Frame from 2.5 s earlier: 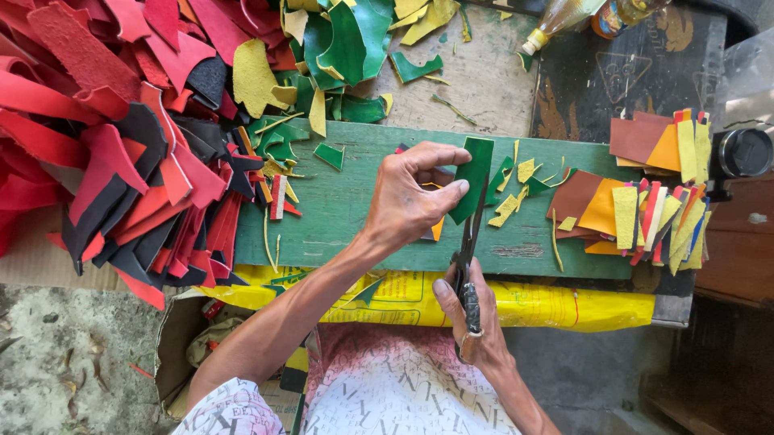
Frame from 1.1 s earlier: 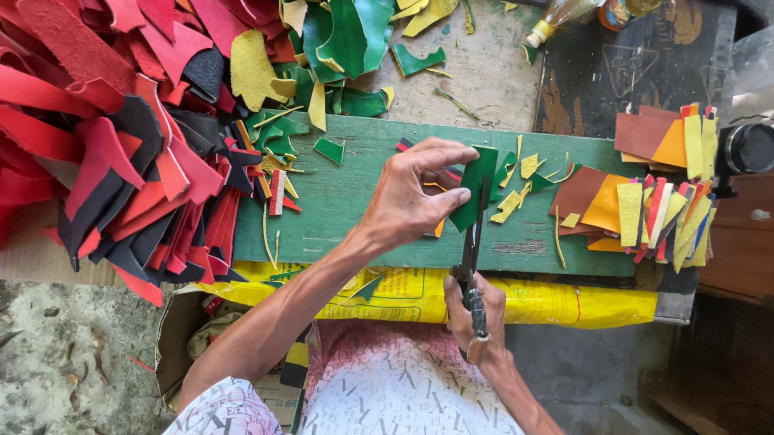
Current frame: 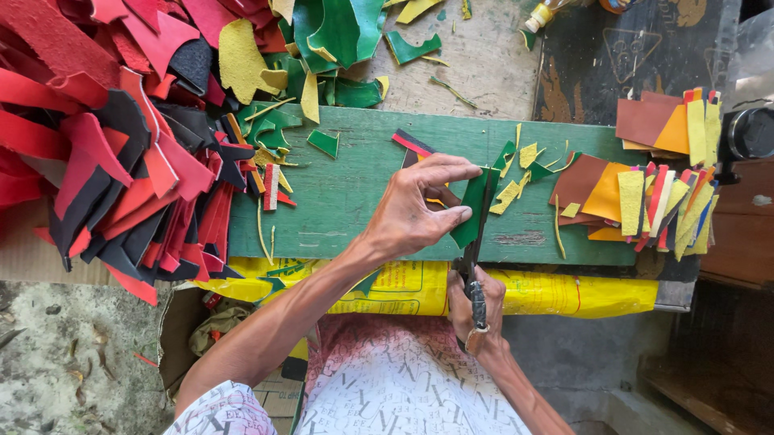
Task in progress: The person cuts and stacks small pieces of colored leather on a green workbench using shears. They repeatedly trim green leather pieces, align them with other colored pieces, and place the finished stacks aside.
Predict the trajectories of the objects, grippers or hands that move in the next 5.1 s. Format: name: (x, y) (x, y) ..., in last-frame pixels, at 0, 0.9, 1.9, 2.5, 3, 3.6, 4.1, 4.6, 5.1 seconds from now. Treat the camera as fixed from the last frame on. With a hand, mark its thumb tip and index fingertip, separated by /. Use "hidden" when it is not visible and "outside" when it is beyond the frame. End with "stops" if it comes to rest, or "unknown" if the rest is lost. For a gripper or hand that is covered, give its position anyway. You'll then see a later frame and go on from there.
black metal shears: (472, 263) (472, 259) (510, 205) (516, 212) stops
short pointed green leather piece with yellow back: (473, 208) (471, 220) (433, 113) (448, 98) (447, 125) (447, 141) (451, 147) (439, 148) (439, 148)
left hand: (467, 214)/(480, 171) (465, 224)/(479, 183) (403, 111)/(411, 107) (431, 112)/(424, 103) (429, 133)/(423, 125) (440, 130)/(443, 122) (438, 138)/(440, 131) (423, 85)/(436, 88) (417, 198)/(424, 177)
right hand: (453, 272)/(454, 281) (455, 273)/(452, 280) (487, 228)/(500, 215) (424, 237)/(429, 194) (453, 225)/(435, 194) (437, 219)/(437, 200) stops

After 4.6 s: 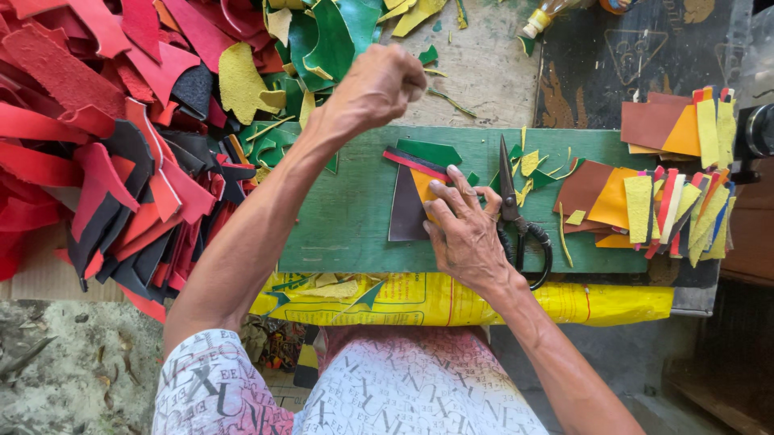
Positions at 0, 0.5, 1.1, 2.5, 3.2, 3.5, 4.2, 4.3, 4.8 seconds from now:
short pointed green leather piece with yellow back: (431, 153) (431, 153) (416, 157) (418, 157) (418, 160) (417, 153) (417, 149) (416, 149) (414, 159)
left hand: (410, 92)/(424, 94) (407, 207)/(413, 185) (415, 227)/(420, 185) (405, 226)/(419, 185) (419, 222)/(426, 184) (419, 221)/(426, 183) (405, 284)/(392, 249) (410, 280)/(398, 241) (420, 254)/(416, 220)
right hand: (431, 227)/(428, 209) (429, 226)/(426, 205) (443, 170)/(429, 153) (461, 145)/(438, 126) (448, 158)/(434, 143) (436, 158)/(427, 142) (437, 152)/(431, 140) (435, 151)/(429, 139) (434, 159)/(429, 146)

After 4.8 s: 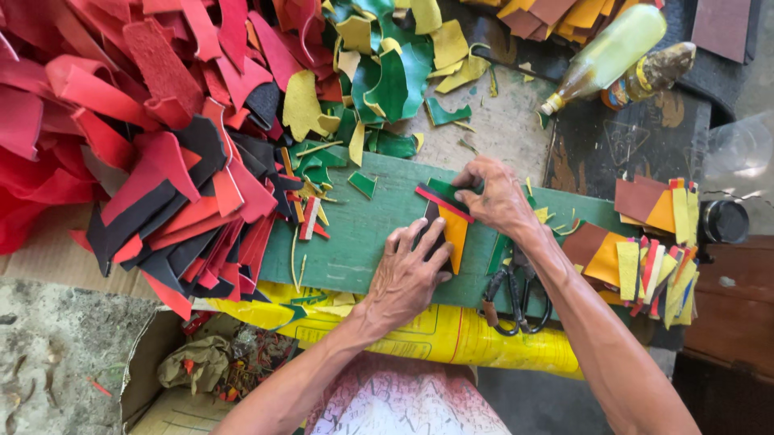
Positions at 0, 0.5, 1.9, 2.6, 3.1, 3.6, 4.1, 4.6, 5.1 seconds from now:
short pointed green leather piece with yellow back: (446, 192) (442, 191) (631, 168) (678, 222) (668, 222) stops
dark brown and orange leather patchwork panel: (446, 230) (447, 230) (587, 183) (643, 218) (636, 217) stops
reddish brown and orange leather patchwork panel: hidden hidden hidden outside outside outside outside (495, 141) (446, 234)
left hand: (446, 276)/(448, 244) (446, 274)/(449, 240) (440, 257)/(424, 214) (438, 262)/(429, 226) (499, 98)/(495, 72) (575, 23)/outside (580, 10)/outside (453, 156)/(456, 140) (400, 234)/(398, 202)
right hand: (461, 196)/(460, 184) (460, 200)/(458, 192) (639, 189)/(643, 163) (679, 224)/(713, 212) (462, 243)/(462, 237) (453, 234)/(461, 233) (455, 233)/(462, 232) (466, 230)/(470, 230) (474, 260)/(471, 244)

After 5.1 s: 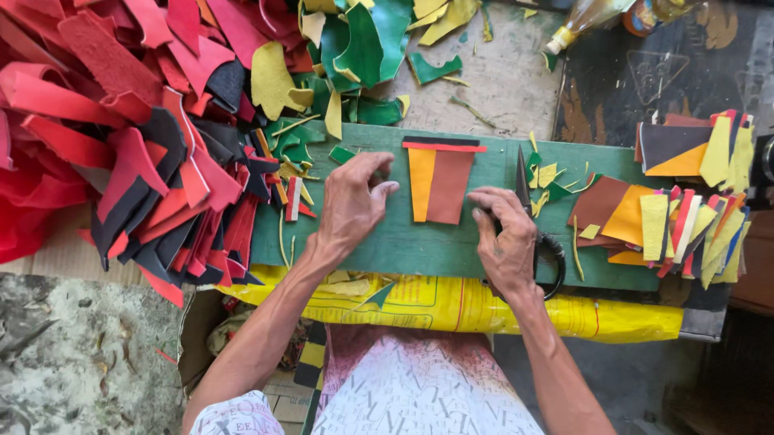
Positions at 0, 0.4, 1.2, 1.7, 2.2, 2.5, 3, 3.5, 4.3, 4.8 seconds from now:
reddish brown and orange leather patchwork panel: (439, 180) (439, 180) (439, 180) (439, 180) (433, 193) (438, 199) (440, 198) (440, 185) stops
left hand: (398, 190)/(392, 156) (404, 213)/(405, 169) (402, 222)/(402, 178) (401, 220)/(403, 184) (406, 212)/(411, 182) (427, 223)/(437, 180) (430, 225)/(437, 182) (373, 190)/(373, 175) outside outside
right hand: (478, 213)/(473, 195) (458, 223)/(456, 199) (456, 231)/(456, 209) (451, 227)/(456, 208) (452, 234)/(445, 183) (452, 234)/(448, 186) (496, 238)/(508, 204) (543, 237)/(546, 225) (421, 207)/(418, 186) (423, 208)/(420, 186)

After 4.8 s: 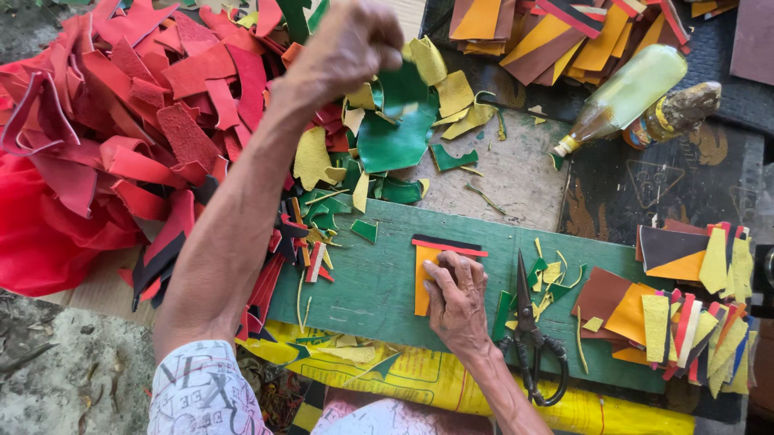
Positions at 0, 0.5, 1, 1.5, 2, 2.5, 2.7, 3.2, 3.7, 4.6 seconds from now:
long green leather strip: hidden hidden hidden hidden hidden hidden hidden hidden (389, 60) (455, 218)
curved notched green leather scrap: (452, 160) (452, 160) (452, 160) (464, 147) (444, 168) stops
left hand: (392, 63)/(400, 52) (389, 111)/(399, 98) (442, 139)/(442, 128) (447, 143)/(455, 135) (391, 110)/(387, 95) (377, 38)/(375, 31) (370, 51)/(375, 42) (387, 21)/(397, 14) outside (418, 216)/(423, 205)
right hand: (428, 286)/(427, 267) (430, 283)/(428, 264) (436, 286)/(432, 260) (529, 297)/(528, 285) (505, 299)/(503, 288) (488, 299)/(483, 285) (485, 299)/(480, 285) (483, 301)/(478, 287) (482, 297)/(478, 287) (495, 221)/(497, 215)

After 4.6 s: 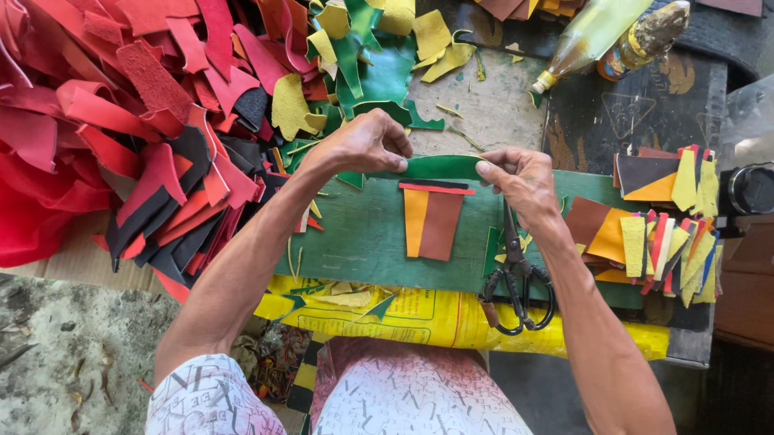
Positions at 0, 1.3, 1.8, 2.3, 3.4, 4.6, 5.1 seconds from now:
left hand: (402, 166)/(407, 155) (390, 163)/(392, 155) (390, 163)/(391, 154) (390, 164)/(392, 153) (391, 169)/(388, 157) stops
right hand: (481, 167)/(482, 161) (477, 168)/(476, 159) (479, 169)/(478, 159) (480, 170)/(479, 162) (485, 168)/(487, 154) (485, 234)/(481, 219) (493, 172)/(475, 169)

